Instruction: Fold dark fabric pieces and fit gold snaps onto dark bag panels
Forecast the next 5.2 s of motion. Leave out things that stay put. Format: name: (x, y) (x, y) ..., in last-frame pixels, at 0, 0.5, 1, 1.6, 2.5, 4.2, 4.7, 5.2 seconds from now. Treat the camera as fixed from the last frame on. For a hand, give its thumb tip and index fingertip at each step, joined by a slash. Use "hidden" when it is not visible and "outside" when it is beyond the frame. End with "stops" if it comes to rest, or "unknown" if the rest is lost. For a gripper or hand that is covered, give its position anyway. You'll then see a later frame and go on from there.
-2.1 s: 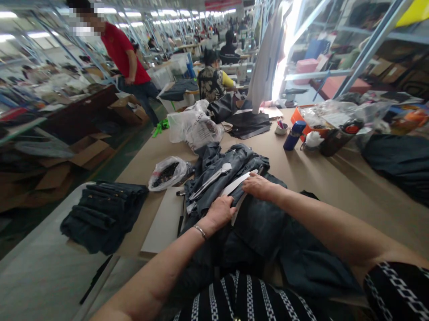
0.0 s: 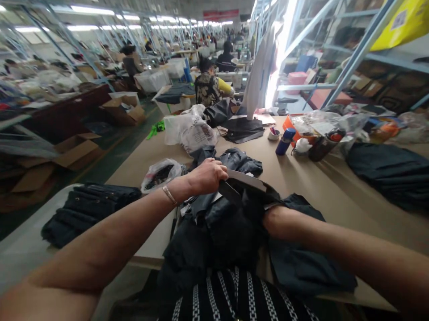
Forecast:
dark fabric panel with pale strip: (243, 207) (251, 217) (313, 241) (309, 254) (309, 254) (309, 254) (309, 254) hidden
dark fabric panel with pale strip: hidden hidden (237, 216) (237, 221) (288, 186) (267, 213) (262, 221) (299, 240)
dark fabric panel with pale strip: hidden hidden hidden hidden hidden hidden (202, 191) (213, 187)
left hand: (219, 180)/(219, 184) (258, 173)/(263, 181) (230, 191)/(229, 189) (235, 192)/(235, 192) (254, 194)/(253, 186) (236, 180)/(237, 185) unknown
right hand: (263, 230)/(266, 238) (278, 186)/(272, 187) (340, 230)/(343, 219) (249, 188)/(241, 181) (305, 160)/(307, 164) (292, 208)/(276, 205) (290, 205)/(279, 203) (327, 232)/(325, 225)

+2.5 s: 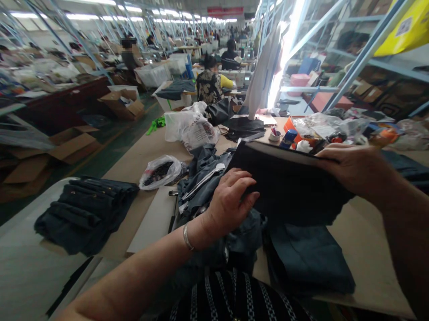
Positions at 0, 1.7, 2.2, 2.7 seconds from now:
dark fabric panel with pale strip: (292, 187) (269, 213) (263, 221) (297, 241)
dark fabric panel with pale strip: hidden hidden (203, 189) (213, 186)
left hand: (257, 193)/(257, 185) (238, 179)/(239, 184) unknown
right hand: (309, 162)/(311, 166) (295, 209)/(278, 206) (291, 206)/(280, 203) (324, 234)/(323, 226)

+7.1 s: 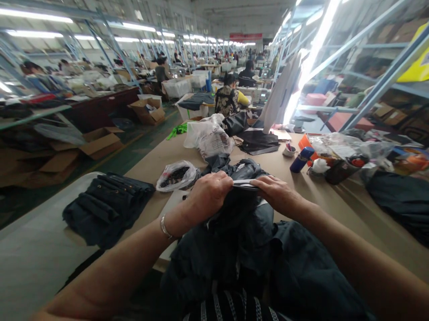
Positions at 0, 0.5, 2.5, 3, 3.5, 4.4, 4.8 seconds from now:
dark fabric panel with pale strip: (236, 205) (229, 189) (295, 233) (289, 225) (306, 256) (315, 264) (313, 260)
left hand: (227, 186)/(228, 190) (250, 196)/(247, 191) (272, 182)/(272, 188) unknown
right hand: (258, 192)/(249, 186) (262, 187)/(266, 189) (320, 220)/(310, 222) (336, 200)/(329, 208) (353, 233)/(357, 245) (329, 266)/(344, 251) unknown

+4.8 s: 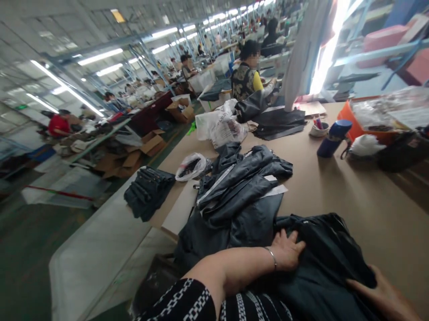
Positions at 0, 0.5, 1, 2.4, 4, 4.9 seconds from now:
dark fabric panel with pale strip: (322, 266) (341, 237) (341, 237) (341, 237) (341, 237) hidden
dark fabric panel with pale strip: (225, 183) (228, 175) (220, 181) (222, 178) (221, 296) (282, 280)
left hand: (302, 264)/(305, 244) (222, 186)/(226, 184) (214, 187)/(212, 189) (151, 174)/(161, 176) (226, 192)/(228, 198) (216, 181)/(218, 177)

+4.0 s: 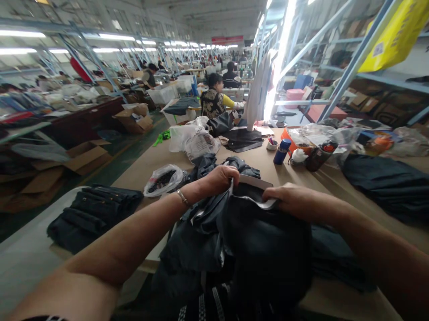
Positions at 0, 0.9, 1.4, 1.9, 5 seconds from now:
dark fabric panel with pale strip: (265, 236) (285, 230) (295, 227) (295, 227) hidden
dark fabric panel with pale strip: hidden (213, 186) (217, 183) (223, 196) (319, 239)
left hand: (232, 187)/(235, 190) (203, 189)/(204, 186) (203, 183)/(204, 186) (225, 229)/(221, 223) (230, 226)/(229, 216)

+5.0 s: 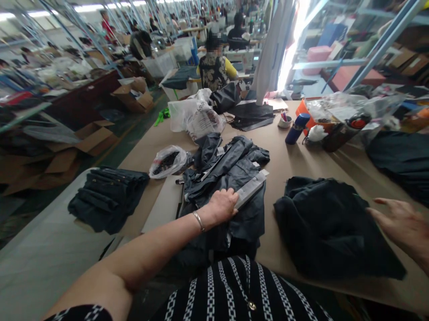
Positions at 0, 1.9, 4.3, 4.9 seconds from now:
dark fabric panel with pale strip: (238, 187) (259, 165) (336, 211) (328, 226)
left hand: (236, 210)/(235, 200) (277, 200)/(276, 188) (305, 172)/(303, 169) (312, 202)/(305, 205)
right hand: (367, 206)/(367, 203) (269, 196)/(297, 171) (413, 170)/(385, 168) (354, 210)/(353, 219)

